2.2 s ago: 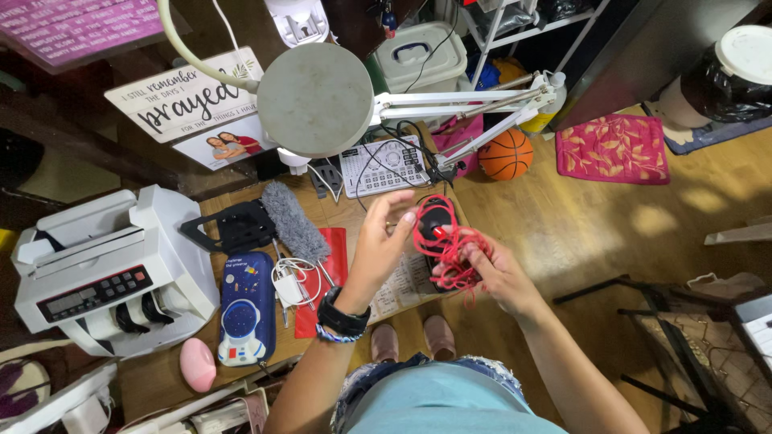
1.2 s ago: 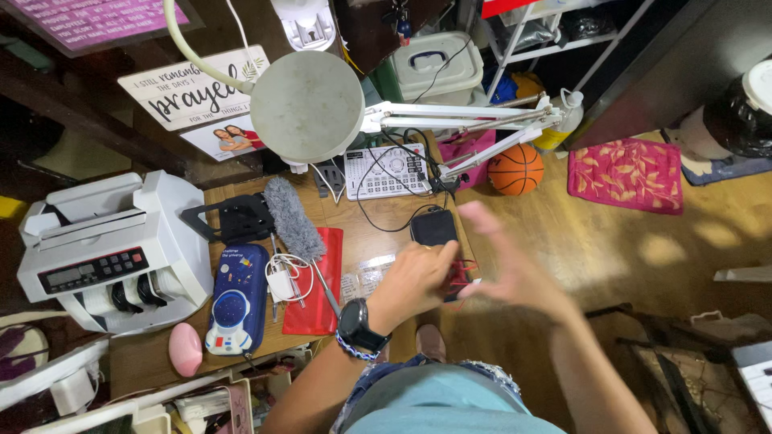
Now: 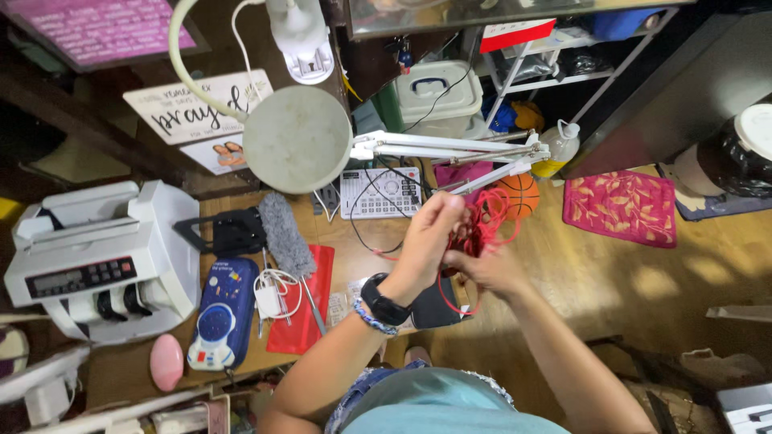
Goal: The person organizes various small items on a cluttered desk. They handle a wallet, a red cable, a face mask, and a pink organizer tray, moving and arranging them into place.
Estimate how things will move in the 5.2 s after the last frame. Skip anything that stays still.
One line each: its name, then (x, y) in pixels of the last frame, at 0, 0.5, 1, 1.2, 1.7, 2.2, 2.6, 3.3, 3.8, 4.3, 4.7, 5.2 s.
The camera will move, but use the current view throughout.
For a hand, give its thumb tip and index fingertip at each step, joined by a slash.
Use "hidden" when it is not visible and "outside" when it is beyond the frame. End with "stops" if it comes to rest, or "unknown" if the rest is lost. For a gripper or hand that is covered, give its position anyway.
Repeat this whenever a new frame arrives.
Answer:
red cable bundle: (478, 227) (488, 184) (430, 207) (407, 232) (382, 196) (400, 198) (402, 204) (402, 199) (401, 194) (398, 198) (406, 196) (379, 200)
left hand: (457, 202)/(461, 210) (437, 218)/(436, 181) (407, 218)/(431, 206) (387, 213)/(419, 223) (375, 192)/(377, 179) (385, 229)/(396, 186) (390, 227)/(391, 196) (393, 221)/(389, 193) (393, 218)/(389, 186) (391, 221)/(391, 187) (396, 223)/(398, 175) (369, 203)/(372, 178)
right hand: (445, 253)/(448, 228) (469, 180)/(462, 172) (421, 208)/(434, 189) (427, 242)/(423, 218) (415, 253)/(421, 222) (406, 301)/(433, 253) (411, 311)/(436, 259) (422, 315)/(451, 266) stops

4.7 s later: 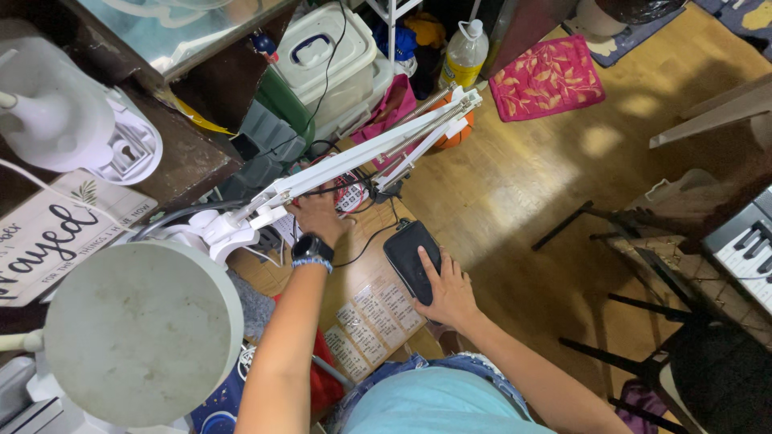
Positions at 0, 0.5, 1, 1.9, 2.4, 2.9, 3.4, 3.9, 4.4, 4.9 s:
red cable bundle: (346, 194) (322, 212) stops
thin rubber band: hidden hidden hidden hidden (558, 365) (531, 387) (575, 406) (671, 384) (636, 393) hidden
left hand: (350, 222)/(327, 174) (312, 216)/(301, 189) (367, 239)/(372, 229) (478, 298)/(474, 291) (539, 373)/(539, 376) (480, 343)/(489, 350) (596, 415)/(600, 413) (684, 412)/(695, 405) (643, 406)/(651, 378) (561, 416)/(567, 386)
right hand: (416, 304)/(423, 246) (418, 302)/(426, 244) (426, 298)/(428, 238) (532, 317)/(526, 284) (582, 359)/(581, 360) (588, 408)/(576, 400) (564, 401)/(553, 390) (664, 383)/(638, 366) (634, 399)/(617, 388) (541, 362)/(525, 361)

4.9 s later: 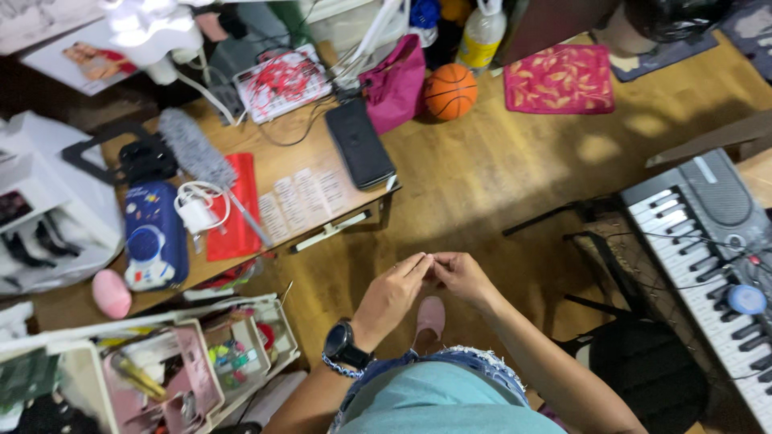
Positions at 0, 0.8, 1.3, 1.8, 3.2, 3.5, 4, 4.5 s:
folded white and blue papers: hidden (145, 346) (145, 346) (145, 346) (154, 352) (236, 337) (306, 317) (312, 324)
left hand: (416, 283)/(427, 256) (254, 334)/(257, 334) (177, 367)/(162, 357) (176, 357)/(174, 355) (167, 363)/(158, 365) (231, 351)/(227, 346) (172, 357)/(159, 348) (173, 370)/(145, 376)
right hand: (431, 264)/(418, 264) (351, 319)/(347, 306) (340, 338)/(340, 326) (341, 343)/(342, 330) (340, 347)/(333, 334) (299, 358)/(295, 333) (311, 318)/(318, 313) (316, 312)/(311, 318)

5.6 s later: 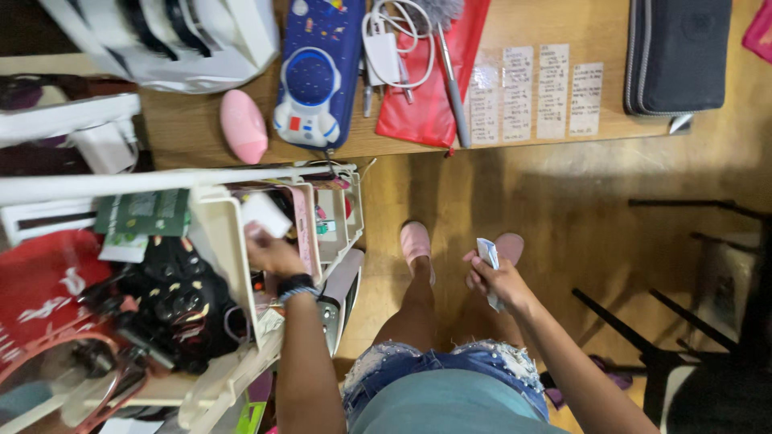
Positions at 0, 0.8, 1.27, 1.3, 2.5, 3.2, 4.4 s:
folded white and blue papers: (490, 268) (632, 297) (722, 289) (692, 286) (706, 350) outside outside
white paper receipt: (265, 215) (549, 296) (661, 308) (647, 303) hidden hidden hidden
left hand: (263, 227)/(251, 221) (481, 289)/(469, 271) (672, 358)/(651, 288) (690, 366)/(673, 294) (681, 231)/(710, 223) outside outside
right hand: (472, 257)/(465, 258) (624, 285)/(608, 275) (665, 301)/(658, 277) (646, 288)/(641, 270) (687, 337)/(735, 315) outside outside

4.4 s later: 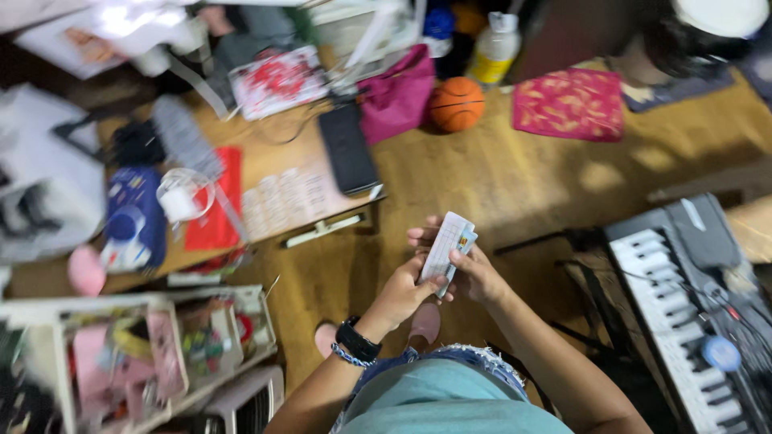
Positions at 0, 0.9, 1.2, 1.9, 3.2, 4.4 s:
folded white and blue papers: (448, 252) (263, 288) (240, 301) (289, 298) (280, 303) (287, 276)
folded light blue face mask: hidden hidden hidden hidden (125, 336) (267, 296)
left hand: (445, 278)/(449, 267) (262, 308)/(262, 300) (235, 322)/(244, 310) (137, 340)/(143, 339) (148, 352)/(142, 345) (145, 380)/(131, 386)
right hand: (455, 252)/(432, 224) (248, 271)/(242, 264) (209, 310)/(203, 312) (275, 304)/(278, 300) (267, 310)/(266, 305) (271, 291)/(268, 279)

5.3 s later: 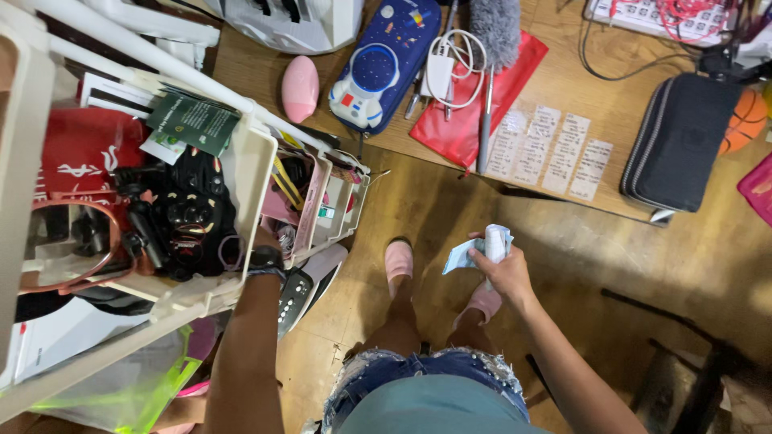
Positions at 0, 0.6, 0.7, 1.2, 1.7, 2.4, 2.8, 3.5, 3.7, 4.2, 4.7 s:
folded white and blue papers: (496, 245) (450, 236) (452, 237) (444, 241) (451, 247) (459, 244) (456, 249) (491, 243) (555, 250) (661, 210) (634, 183)
folded light blue face mask: (462, 256) (420, 251) (422, 251) (416, 257) (422, 263) (446, 273) (461, 281) (493, 284) (559, 295) (646, 257) (614, 227)
pink organizer tray: (292, 193) (292, 193) (292, 193) (292, 193) (292, 193) (295, 198) (292, 197) (382, 251) (469, 278) (621, 186) (588, 134)
left hand: (263, 221)/(252, 218) (286, 225)/(275, 220) (289, 228)/(277, 223) (289, 227)/(278, 223) (275, 218)/(264, 214) (313, 227)/(300, 210) (302, 228)/(293, 210) (386, 297)/(386, 291) (433, 321)/(440, 312) (545, 232)/(554, 229) (538, 196)/(543, 189)
right hand: (470, 252)/(472, 238) (429, 247)/(429, 239) (430, 247)/(434, 241) (423, 253)/(424, 243) (429, 257)/(433, 250) (440, 251)/(432, 248) (442, 251)/(440, 259) (475, 255)/(462, 231) (532, 258)/(521, 230) (632, 218)/(630, 221) (605, 188)/(610, 190)

